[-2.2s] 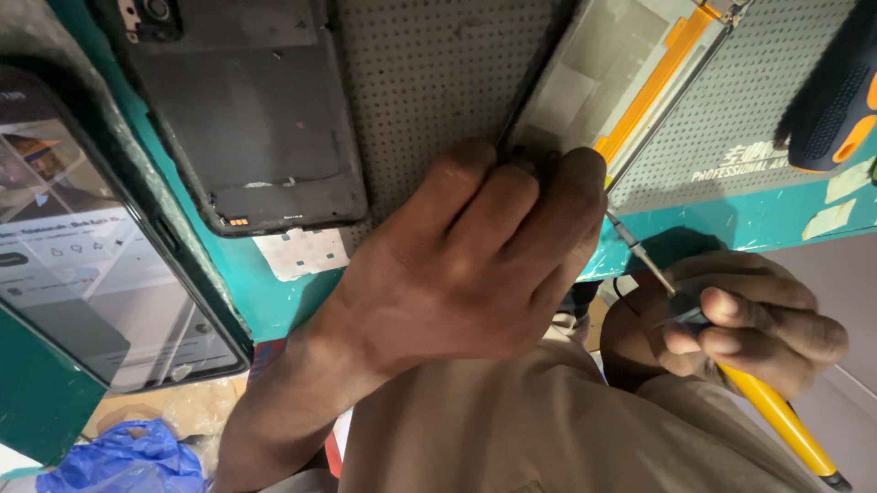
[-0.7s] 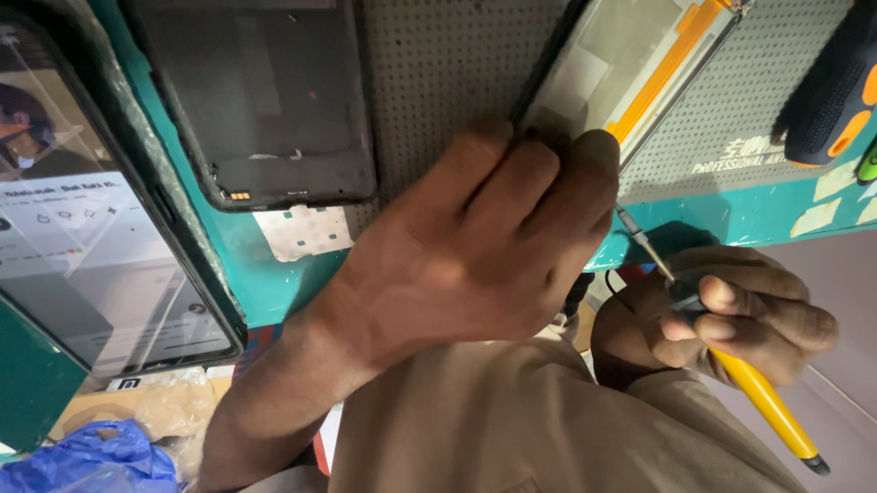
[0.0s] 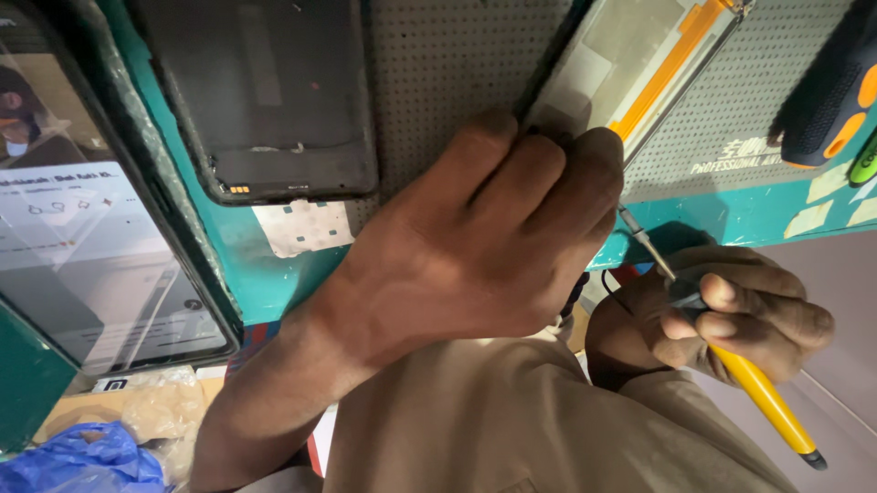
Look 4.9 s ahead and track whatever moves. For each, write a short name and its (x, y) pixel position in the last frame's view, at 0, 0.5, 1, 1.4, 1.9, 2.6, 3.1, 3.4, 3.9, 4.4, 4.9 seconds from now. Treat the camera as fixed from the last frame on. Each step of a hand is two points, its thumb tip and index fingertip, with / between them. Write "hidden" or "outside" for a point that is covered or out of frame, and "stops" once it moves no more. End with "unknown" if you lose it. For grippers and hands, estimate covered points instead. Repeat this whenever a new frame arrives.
yellow and black soldering iron: (718, 348) (720, 349) (718, 350) (721, 352) (706, 358) stops
left hand: (546, 197)/(535, 189) (533, 197)/(519, 199) (533, 195)/(517, 201) (540, 193)/(531, 190) (566, 201)/(557, 174) (579, 183)/(563, 173) (569, 178)/(562, 172) (562, 182)/(551, 171) (548, 194)/(535, 166) (550, 198)/(538, 171) (555, 190)/(537, 175)
right hand: (663, 313)/(716, 310) (663, 324)/(719, 313) (671, 315)/(723, 311) (668, 320)/(724, 315) (656, 331)/(703, 321) (656, 334)/(697, 328) (656, 336)/(703, 331) (661, 334)/(711, 331) (669, 326)/(718, 327) (670, 329)/(719, 330) (656, 326)/(707, 325)

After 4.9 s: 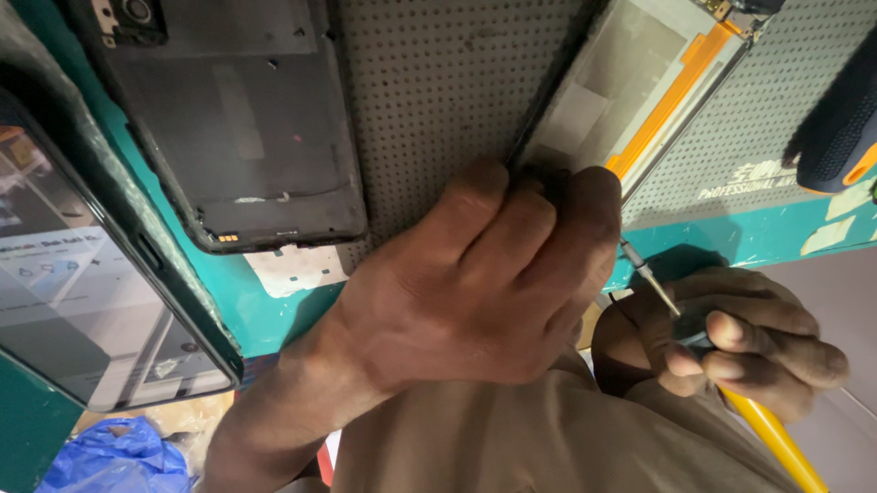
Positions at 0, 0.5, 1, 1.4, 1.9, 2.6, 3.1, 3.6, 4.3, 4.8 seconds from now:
yellow and black soldering iron: (726, 389) (725, 390) (732, 387) (733, 382) (736, 384) (738, 371) (744, 371) stops
left hand: (562, 228)/(543, 210) (558, 224)/(538, 207) (588, 234)/(557, 210) (566, 237)/(547, 216) (589, 252)/(605, 207) (592, 256)/(629, 212) (578, 258)/(622, 221) (575, 251)/(622, 217) (573, 259)/(628, 215) (574, 262)/(628, 215)
right hand: (672, 347)/(726, 346) (668, 346)/(727, 348) (682, 347)/(736, 348) (681, 346)/(739, 345) (676, 343)/(727, 338) (677, 348)/(734, 336) (678, 354)/(744, 332) stops

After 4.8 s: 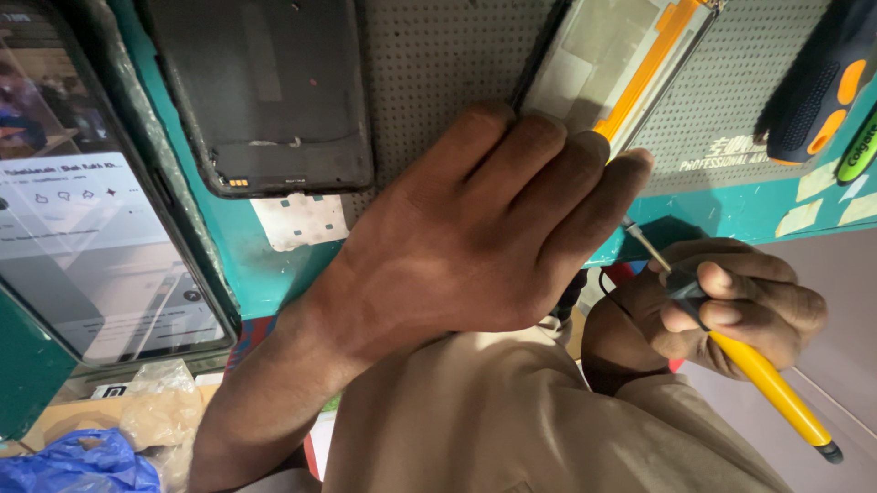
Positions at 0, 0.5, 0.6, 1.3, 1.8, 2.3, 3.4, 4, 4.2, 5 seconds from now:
yellow and black soldering iron: (721, 337) (723, 334) (722, 336) (715, 336) (717, 332) (731, 326) (726, 329) (728, 327) (727, 325) (729, 319)
left hand: (561, 209)/(607, 156) (574, 200)/(609, 149) (572, 203)/(609, 151) (582, 207)/(617, 148) (589, 207)/(621, 146) (569, 211)/(609, 162) (573, 211)/(607, 187) (572, 212)/(551, 221) (571, 213)/(552, 222) (566, 206)/(552, 219)
right hand: (662, 309)/(721, 300) (668, 311)/(718, 299) (666, 315)/(714, 298) (663, 308)/(706, 299) (663, 308)/(708, 296) (671, 323)/(724, 299) (665, 303)/(720, 298) (681, 297)/(729, 289) (684, 295)/(730, 288) (677, 296)/(730, 283)

